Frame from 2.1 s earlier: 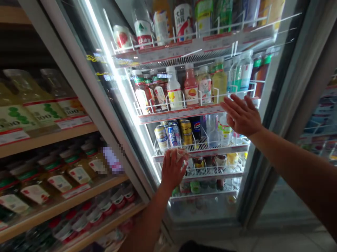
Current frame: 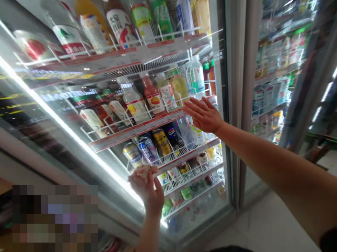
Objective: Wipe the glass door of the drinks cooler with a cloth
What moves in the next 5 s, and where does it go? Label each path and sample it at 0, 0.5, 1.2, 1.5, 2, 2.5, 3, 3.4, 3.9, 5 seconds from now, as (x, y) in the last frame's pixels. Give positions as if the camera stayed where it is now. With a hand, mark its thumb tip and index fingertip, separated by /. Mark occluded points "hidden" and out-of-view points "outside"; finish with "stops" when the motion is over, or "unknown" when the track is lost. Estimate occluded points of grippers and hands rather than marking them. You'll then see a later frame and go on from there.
crumpled pale cloth: (142, 174) (138, 169) (142, 170) (167, 182) (135, 163) (172, 165) (173, 175) (118, 166) (168, 152) (115, 170)
left hand: (155, 178)/(149, 169) (153, 174)/(146, 164) (158, 173)/(148, 164) (173, 187)/(172, 180) (150, 167)/(143, 156) (177, 171)/(178, 163) (177, 184)/(180, 176) (139, 169)/(126, 160) (177, 161)/(176, 149) (137, 172)/(122, 163)

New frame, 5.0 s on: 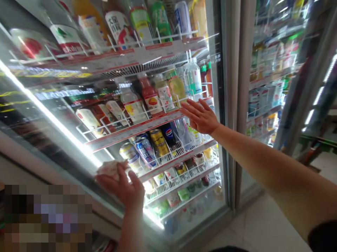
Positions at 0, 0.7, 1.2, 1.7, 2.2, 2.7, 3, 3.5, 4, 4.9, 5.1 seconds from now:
crumpled pale cloth: (111, 170) (167, 152) (179, 171) (137, 178) (114, 162) (165, 149) (181, 161) (138, 177) (110, 160) (172, 166) (163, 174)
left hand: (133, 172)/(118, 163) (176, 160)/(174, 149) (183, 181)/(184, 172) (149, 181)/(144, 172) (138, 163)/(119, 156) (175, 157)/(174, 146) (184, 171)/(187, 163) (148, 183)/(147, 173) (133, 163)/(118, 154) (175, 174)/(178, 166) (166, 181)/(170, 172)

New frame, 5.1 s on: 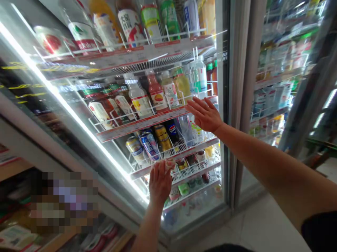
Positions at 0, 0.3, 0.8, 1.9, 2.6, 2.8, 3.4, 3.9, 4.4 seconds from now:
crumpled pale cloth: (165, 167) (139, 167) (131, 140) (172, 144) (178, 134) (178, 117) (173, 122) (167, 111) (163, 106)
left hand: (168, 174)/(171, 166) (147, 173)/(147, 162) (151, 146)/(138, 135) (174, 152)/(180, 146) (141, 126)/(137, 109) stops
right hand: (194, 116)/(187, 106) (194, 116)/(187, 106) (195, 115)/(187, 106) (194, 117)/(184, 104) (189, 135)/(177, 137) (187, 124)/(176, 118) (179, 124)/(168, 120) (174, 118)/(162, 110) (171, 114)/(161, 108)

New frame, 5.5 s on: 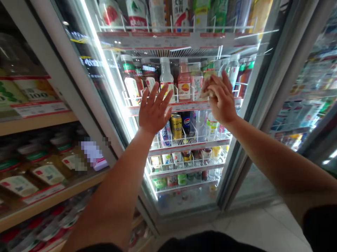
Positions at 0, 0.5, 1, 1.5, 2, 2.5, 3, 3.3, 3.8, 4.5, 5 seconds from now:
crumpled pale cloth: (207, 87) (201, 102) (206, 117) (220, 113) (223, 124) (223, 136) (223, 126) (204, 129) (203, 80) (175, 63) (178, 56)
left hand: (170, 109)/(174, 90) (170, 109)/(174, 90) (171, 109)/(173, 90) (171, 110)/(173, 91) (170, 112)/(172, 93) (171, 120)/(170, 102) (173, 128)/(170, 113) (171, 145)/(172, 133) (171, 144)/(172, 133) (170, 144)/(171, 134) (148, 83)/(142, 56)
right hand: (210, 97)/(202, 89) (206, 107)/(197, 102) (211, 119)/(203, 117) (225, 118)/(217, 114) (228, 130)/(222, 126) (226, 141)/(220, 136) (227, 133)/(221, 124) (210, 132)/(202, 123) (206, 91)/(203, 76) (180, 74)/(170, 61) (181, 69)/(174, 53)

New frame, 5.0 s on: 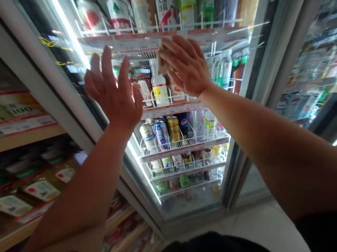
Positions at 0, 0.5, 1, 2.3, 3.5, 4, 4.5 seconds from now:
crumpled pale cloth: (164, 57) (177, 46) (163, 49) (142, 75) (143, 109) (134, 108) (131, 91)
left hand: (135, 89)/(125, 61) (135, 84)/(121, 59) (133, 83)/(122, 59) (159, 93)/(158, 72) (154, 123)/(153, 104) (152, 124)/(149, 104) (151, 113)/(147, 92)
right hand: (169, 71)/(160, 54) (184, 58)/(173, 42) (169, 62)/(158, 47) (197, 87)/(183, 71) (196, 88)/(183, 71) (198, 87)/(184, 72) (199, 87)/(185, 72)

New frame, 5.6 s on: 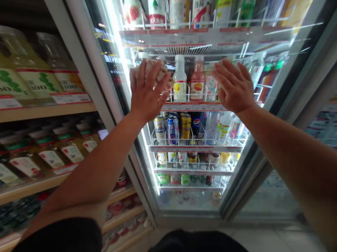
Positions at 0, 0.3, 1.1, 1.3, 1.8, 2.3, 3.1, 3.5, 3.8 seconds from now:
crumpled pale cloth: (150, 75) (162, 78) (167, 76) (168, 82) (178, 90) (214, 85) (208, 77) (189, 77) (189, 79)
left hand: (169, 98)/(172, 78) (174, 101)/(179, 82) (179, 99)/(186, 80) (182, 101)/(187, 82) (188, 111)/(198, 94) (226, 110)/(231, 84) (168, 90)/(166, 67) stops
right hand: (220, 89)/(209, 72) (219, 89)/(210, 72) (220, 89)/(211, 73) (221, 87)/(211, 72) (221, 88)/(210, 73) (213, 96)/(217, 67) (216, 86)/(205, 70) (195, 83)/(183, 69) (198, 81)/(185, 67)

